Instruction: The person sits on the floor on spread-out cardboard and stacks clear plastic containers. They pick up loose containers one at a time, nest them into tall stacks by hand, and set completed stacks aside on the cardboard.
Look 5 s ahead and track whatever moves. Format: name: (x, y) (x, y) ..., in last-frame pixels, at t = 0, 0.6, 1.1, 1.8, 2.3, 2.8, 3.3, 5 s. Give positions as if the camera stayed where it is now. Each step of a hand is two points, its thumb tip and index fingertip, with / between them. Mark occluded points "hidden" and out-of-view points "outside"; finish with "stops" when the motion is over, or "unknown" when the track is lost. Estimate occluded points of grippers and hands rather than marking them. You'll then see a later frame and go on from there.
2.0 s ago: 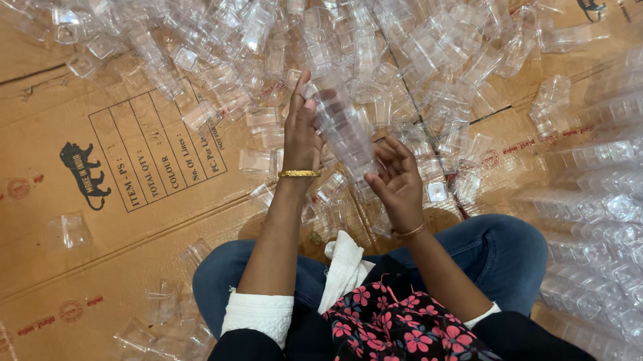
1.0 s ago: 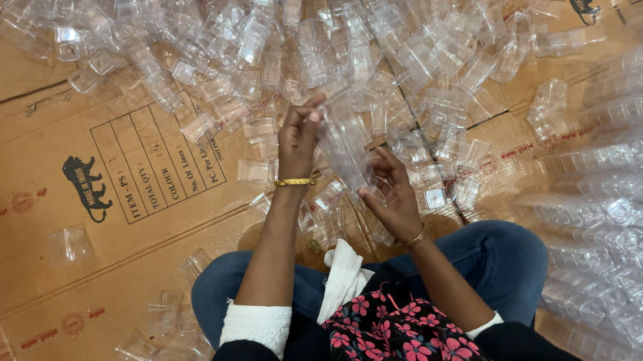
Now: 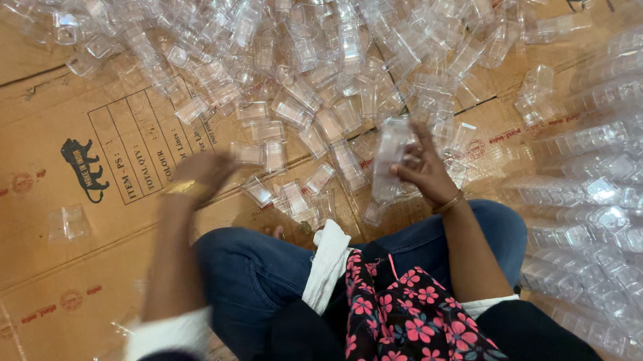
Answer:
stack of clear plastic containers: (391, 160) (355, 198) (348, 132) (340, 135) (351, 139) hidden hidden hidden
left hand: (233, 166)/(227, 165) (323, 142)/(327, 140) (322, 120)/(323, 91) (314, 113)/(326, 79) (330, 112)/(346, 91) (322, 112)/(325, 93) (322, 116)/(325, 100) (180, 139)/(162, 126)
right hand: (394, 171)/(414, 121) (370, 223)/(353, 160) (351, 171)/(373, 109) (378, 161)/(379, 129) (354, 172)/(394, 102) (511, 167)/(485, 128) (499, 207)/(512, 166) (397, 103)/(398, 89)

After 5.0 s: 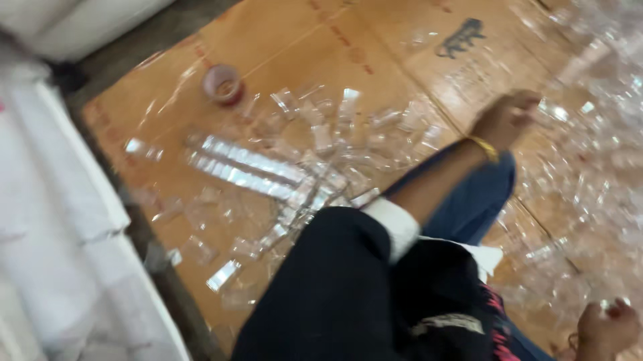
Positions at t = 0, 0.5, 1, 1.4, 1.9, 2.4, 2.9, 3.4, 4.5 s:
left hand: (540, 107)/(551, 92) (562, 141)/(559, 131) (565, 144)/(562, 138) (588, 170)/(586, 167) (543, 193)/(558, 182) (532, 187)/(548, 181) (524, 118)/(547, 105) (304, 94)/(309, 81) (367, 119)/(365, 102)

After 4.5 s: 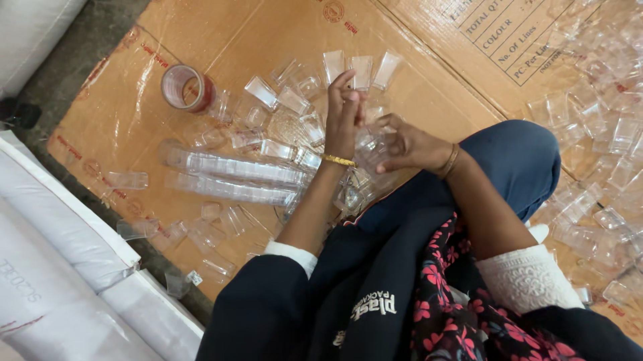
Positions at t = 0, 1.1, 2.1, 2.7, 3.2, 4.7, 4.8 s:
tall stack of clear plastic containers: (373, 148) (389, 126) (356, 134) (375, 112) (393, 103) (447, 69) (447, 67)
left hand: (360, 94)/(354, 72) (262, 101)/(255, 83) (333, 112)/(341, 111) (323, 99)/(317, 75) (331, 117)/(325, 93) (279, 79)/(272, 72) (252, 84)/(240, 77)
right hand: (378, 169)/(369, 130) (392, 116)/(386, 86) (370, 161)/(365, 106) (369, 136)/(378, 94) (380, 125)/(393, 82) (420, 80)/(461, 48) (420, 80)/(463, 47)

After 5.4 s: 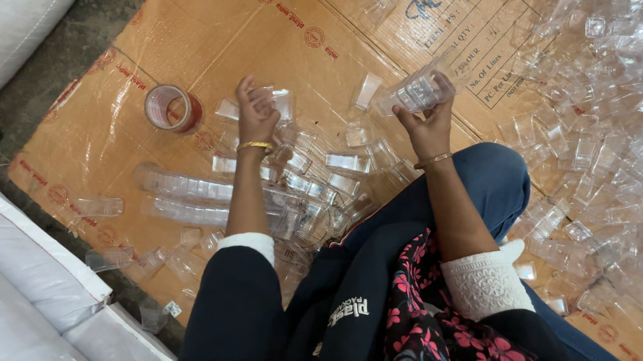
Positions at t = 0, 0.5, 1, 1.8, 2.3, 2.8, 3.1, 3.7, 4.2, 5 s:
tall stack of clear plastic containers: (416, 93) (394, 106) (397, 105) (412, 96) (399, 108) (406, 101) (424, 101) (398, 108) (410, 103) (419, 102)
clear plastic container: (257, 89) (257, 89) (257, 89) (257, 89) (257, 89) (257, 89) (257, 89) (257, 89) (268, 81) (188, 75)
left hand: (278, 110)/(251, 74) (347, 139)/(352, 84) (353, 128)/(373, 72) (358, 117)/(364, 67) (350, 124)/(356, 76) (266, 115)/(256, 103) (338, 148)/(347, 91) (359, 143)/(368, 82) (291, 108)/(275, 77) (200, 72)/(153, 54)
right hand: (396, 109)/(433, 75) (387, 120)/(401, 91) (386, 125)/(405, 89) (391, 112)/(440, 72) (372, 144)/(379, 110) (374, 135)/(382, 110) (380, 135)/(395, 94) (373, 146)/(378, 117) (379, 134)/(389, 112) (384, 127)/(395, 108)

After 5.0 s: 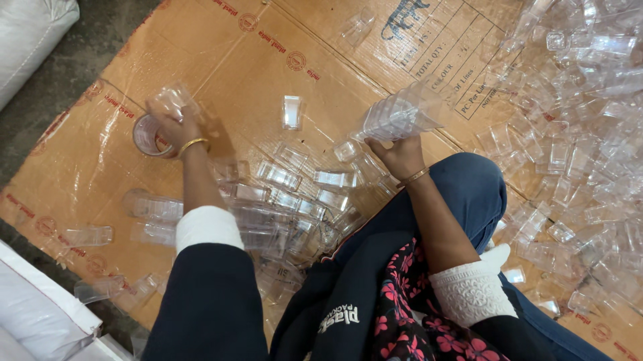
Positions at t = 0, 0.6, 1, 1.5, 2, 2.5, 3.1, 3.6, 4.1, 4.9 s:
tall stack of clear plastic containers: (400, 116) (397, 121) (389, 131) (399, 116) (341, 125) (302, 199) (301, 252) (303, 210) (284, 207) (278, 184)
left hand: (188, 98)/(140, 84) (330, 157)/(338, 124) (315, 158)/(321, 130) (216, 195)/(195, 185) (180, 257)/(161, 252) (240, 256)/(215, 238) (189, 263)/(211, 253) (241, 242)/(256, 238) (232, 239)/(211, 235) (224, 240)/(218, 207)
right hand: (368, 142)/(377, 124) (362, 151)/(368, 130) (361, 160)/(375, 115) (365, 148)/(383, 103) (315, 173)/(321, 153) (289, 239)/(278, 212) (312, 265)/(278, 249) (268, 271)/(243, 248) (276, 255)/(258, 233) (260, 249)/(236, 217)

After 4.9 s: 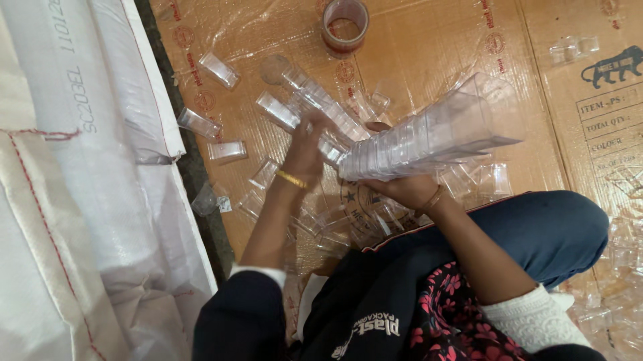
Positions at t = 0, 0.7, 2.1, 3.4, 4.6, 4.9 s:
tall stack of clear plastic containers: (427, 138) (443, 148) (457, 126) (305, 155) (313, 149) (313, 149)
clear plastic container: (219, 70) (219, 70) (219, 70) (219, 70) (358, 157) (346, 158)
left hand: (313, 157)/(334, 124) (351, 182)/(352, 137) (351, 183)/(323, 123) (245, 104)/(245, 117) (248, 121)/(240, 92) (304, 152)/(308, 138)
right hand: (360, 184)/(364, 142) (355, 176)/(357, 136) (362, 184)/(357, 161) (344, 200)/(351, 179) (362, 170)/(362, 143) (355, 174)/(353, 135)

